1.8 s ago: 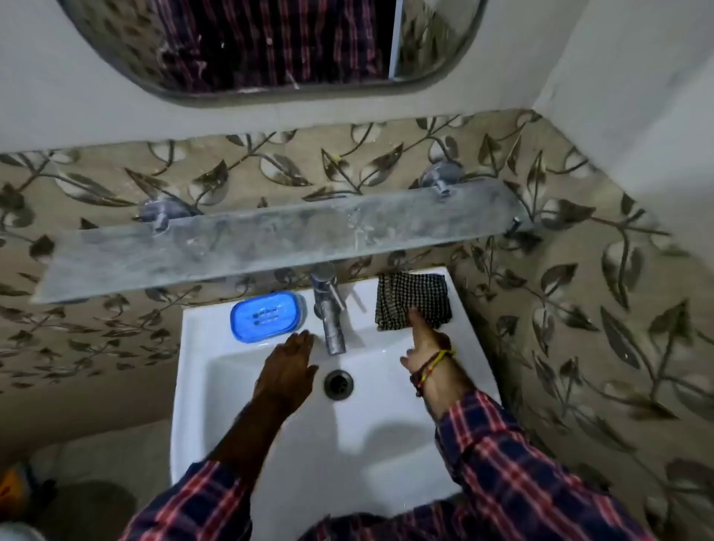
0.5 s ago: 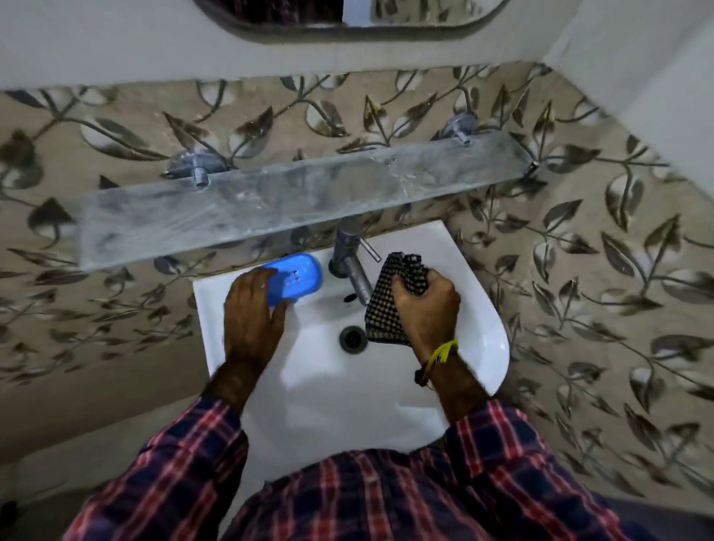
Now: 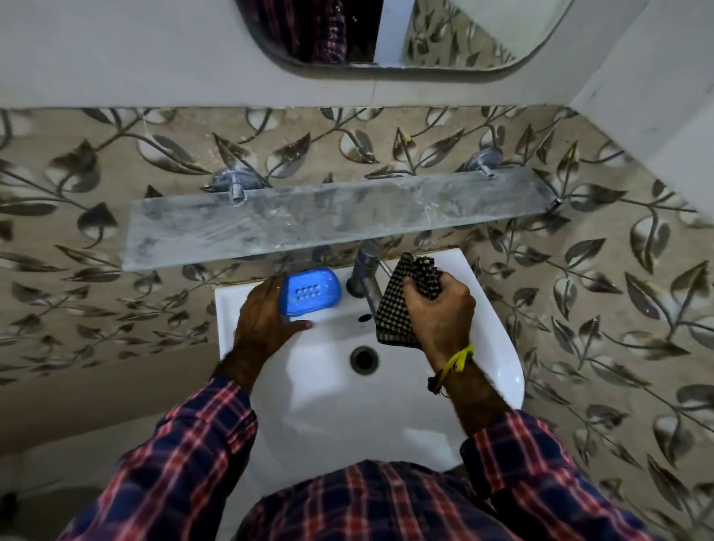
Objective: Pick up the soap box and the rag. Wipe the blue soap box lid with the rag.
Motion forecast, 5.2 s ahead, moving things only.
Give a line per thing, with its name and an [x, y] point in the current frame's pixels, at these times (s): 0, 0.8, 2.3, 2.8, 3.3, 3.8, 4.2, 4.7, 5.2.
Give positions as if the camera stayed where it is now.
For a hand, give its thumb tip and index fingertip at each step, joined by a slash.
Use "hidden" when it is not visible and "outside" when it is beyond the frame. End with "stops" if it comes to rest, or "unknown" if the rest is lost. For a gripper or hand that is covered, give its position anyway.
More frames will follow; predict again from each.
blue plastic soap box: [308, 292] [325, 295] [344, 329] [342, 325] [345, 311] [352, 322] [356, 307] [355, 300] [337, 305]
black and white checkered rag: [405, 300] [439, 302] [386, 294] [405, 321] [412, 337] [416, 354] [415, 350] [410, 349] [393, 364]
left hand: [314, 326]/[281, 278] [325, 326]/[330, 278] [365, 290]/[358, 284] [343, 280]/[374, 276] [352, 280]/[383, 275] [361, 273]/[382, 267] [363, 259]/[383, 257] [355, 248]/[391, 261] [330, 254]/[357, 265]
right hand: [408, 275]/[415, 278] [431, 277]/[438, 271] [368, 272]/[366, 262] [379, 287]/[379, 278] [385, 306]/[372, 288] [382, 325]/[374, 308] [386, 331]/[379, 324] [383, 352]/[387, 350] [401, 366]/[368, 359]

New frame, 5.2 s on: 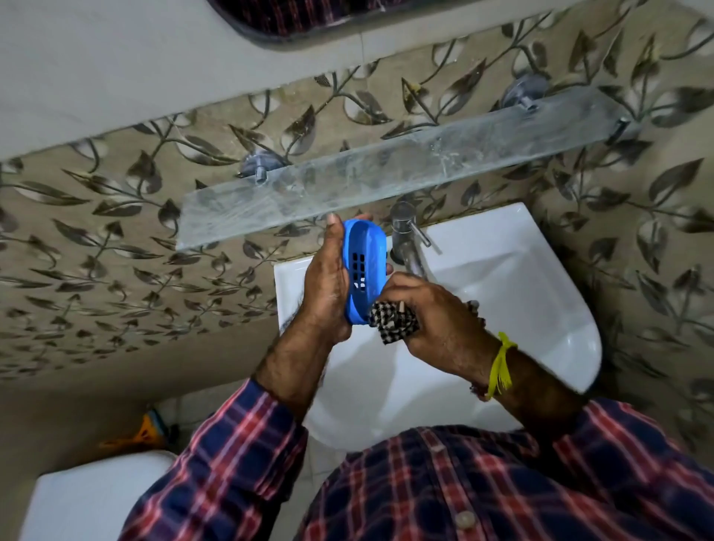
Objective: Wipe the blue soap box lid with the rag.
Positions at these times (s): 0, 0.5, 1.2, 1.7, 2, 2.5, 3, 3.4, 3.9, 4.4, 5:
blue plastic soap box: [364, 271] [355, 272] [370, 262] [370, 257] [372, 261] [366, 270] [369, 281] [368, 286] [374, 302] [377, 322] [378, 321]
black and white checkered rag: [395, 320] [395, 322] [414, 293] [408, 309] [406, 308] [407, 299] [413, 307] [399, 312] [438, 299] [377, 307] [379, 322]
left hand: [335, 220]/[371, 229] [320, 219]/[369, 243] [376, 250]/[373, 211] [348, 209]/[385, 206] [347, 212]/[387, 212] [327, 226]/[355, 219] [370, 276]/[362, 230] [325, 245]/[378, 238] [333, 254]/[385, 255] [339, 270]/[391, 266] [335, 279]/[388, 275]
right hand: [409, 324]/[375, 316] [406, 331]/[372, 308] [379, 267]/[372, 255] [375, 290]/[372, 284] [378, 299]/[378, 299] [380, 296]/[388, 294] [372, 271]/[365, 263] [369, 304]/[371, 299] [422, 270]/[410, 266] [388, 326]/[360, 276] [394, 328]/[360, 285]

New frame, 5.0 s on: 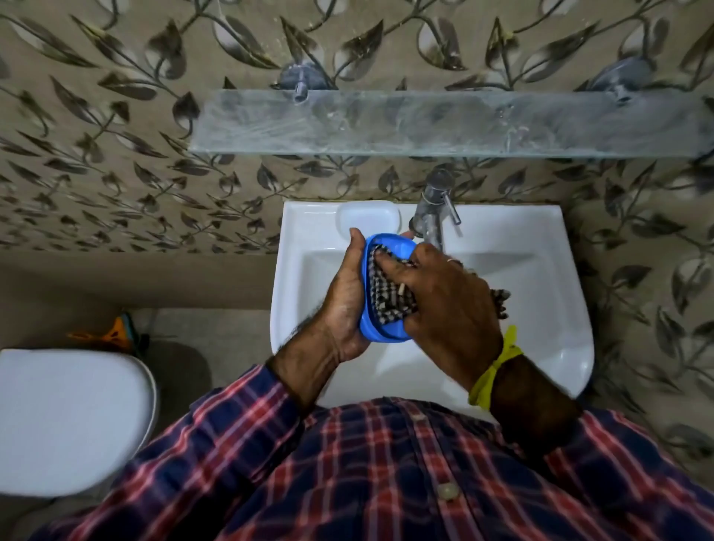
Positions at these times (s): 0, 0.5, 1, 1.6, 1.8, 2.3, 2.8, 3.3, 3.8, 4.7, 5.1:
blue plastic soap box: [387, 288] [373, 278] [366, 271] [363, 281] [365, 280] [367, 278] [369, 289] [366, 294] [358, 290] [350, 280] [349, 277]
black and white checkered rag: [392, 289] [375, 311] [376, 329] [385, 339] [389, 329] [388, 304] [386, 290] [379, 285] [370, 287] [382, 305] [377, 307]
left hand: [355, 231]/[410, 243] [344, 230]/[396, 241] [334, 222]/[390, 233] [330, 225]/[388, 237] [332, 225]/[388, 238] [328, 221]/[387, 233] [332, 235]/[387, 240] [328, 242]/[382, 246] [323, 240]/[379, 241] [307, 232]/[366, 230] [303, 226]/[365, 228]
right hand: [404, 299]/[381, 245] [390, 322]/[360, 280] [396, 333]/[361, 299] [398, 348]/[361, 332] [397, 334]/[366, 319] [395, 311]/[368, 279] [398, 304]/[376, 254] [395, 293]/[377, 243] [382, 300]/[368, 249] [392, 309]/[372, 268] [384, 312]/[360, 274]

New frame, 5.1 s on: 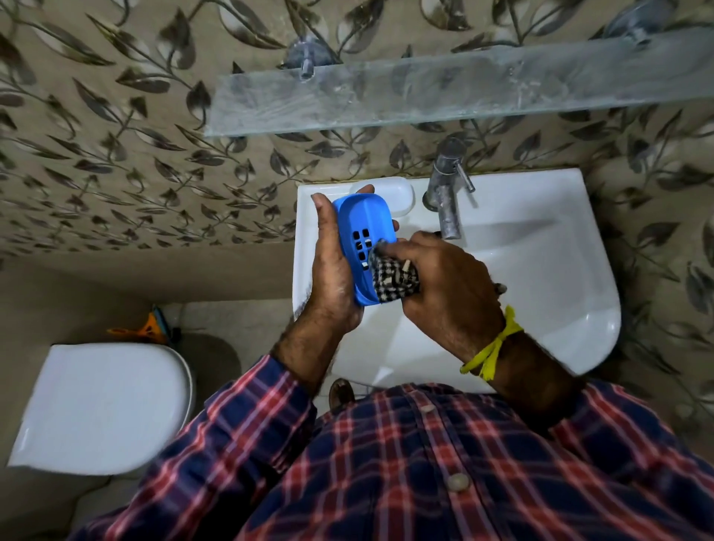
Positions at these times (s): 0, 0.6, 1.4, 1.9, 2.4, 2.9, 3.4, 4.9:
blue plastic soap box: [365, 248] [381, 253] [402, 241] [405, 244] [366, 229] [386, 247] [392, 222] [384, 243]
black and white checkered rag: [394, 274] [406, 301] [409, 303] [402, 314] [438, 294] [483, 243] [400, 302] [411, 241]
left hand: [318, 199]/[378, 199] [353, 193]/[401, 204] [387, 179]/[425, 189] [392, 185]/[424, 193] [345, 165]/[378, 188] [394, 220]/[391, 209] [392, 199]/[389, 188] [405, 245]/[407, 240]
right hand: [401, 278]/[375, 243] [420, 301]/[386, 288] [435, 314]/[415, 289] [426, 308]/[413, 294] [451, 295]/[436, 288] [488, 259]/[467, 211] [421, 293]/[407, 268] [416, 226]/[398, 190]

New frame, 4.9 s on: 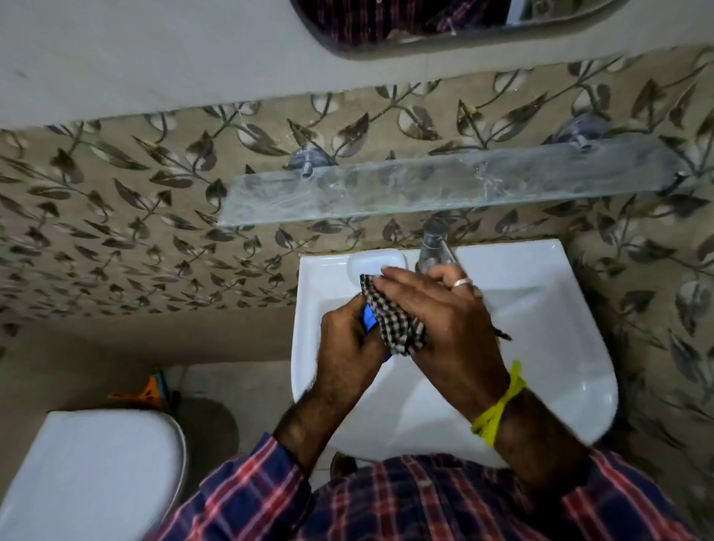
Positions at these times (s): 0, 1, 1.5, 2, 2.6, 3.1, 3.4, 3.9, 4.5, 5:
blue plastic soap box: [371, 318] [348, 324] [340, 319] [361, 326] [352, 323] [342, 317] [339, 320] [327, 304] [341, 314] [336, 302]
black and white checkered rag: [394, 318] [381, 331] [381, 316] [380, 319] [382, 326] [376, 320] [380, 320] [373, 311] [370, 325] [372, 310]
left hand: [391, 319]/[392, 315] [358, 319]/[363, 305] [349, 308]/[348, 295] [364, 317]/[373, 309] [353, 327]/[365, 313] [348, 311]/[345, 304] [344, 310]/[343, 302] [324, 298]/[315, 291] [340, 309]/[350, 300] [338, 296]/[340, 295]
right hand: [398, 304]/[380, 273] [394, 340]/[370, 283] [377, 332]/[376, 269] [376, 314]/[375, 270] [403, 328]/[381, 277] [391, 324]/[370, 272] [391, 320]/[371, 273] [385, 310]/[369, 264] [376, 311]/[364, 274] [387, 321]/[368, 263]

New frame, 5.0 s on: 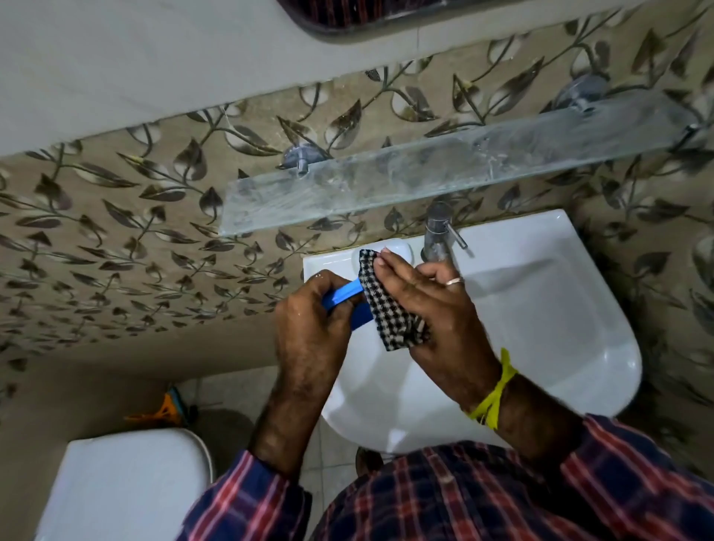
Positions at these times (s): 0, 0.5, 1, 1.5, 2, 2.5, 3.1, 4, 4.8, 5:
blue plastic soap box: [351, 301] [369, 311] [343, 307] [356, 313] [364, 310] [353, 301] [362, 304] [384, 288] [391, 300] [398, 308]
black and white checkered rag: [390, 306] [392, 286] [374, 302] [382, 292] [390, 293] [392, 301] [392, 295] [421, 260] [399, 279] [403, 284]
left hand: [353, 295]/[354, 293] [370, 295]/[365, 300] [350, 293]/[351, 285] [360, 294]/[354, 290] [365, 297]/[362, 296] [357, 281]/[345, 274] [367, 291]/[357, 278] [425, 316]/[354, 254] [365, 267]/[385, 249] [371, 280]/[395, 260]
right hand: [407, 314]/[381, 258] [391, 274]/[386, 246] [387, 295]/[368, 254] [382, 286]/[372, 249] [393, 292]/[376, 249] [397, 291]/[383, 257] [400, 282]/[386, 253] [419, 266]/[406, 232] [409, 279]/[387, 246] [416, 286]/[386, 255]

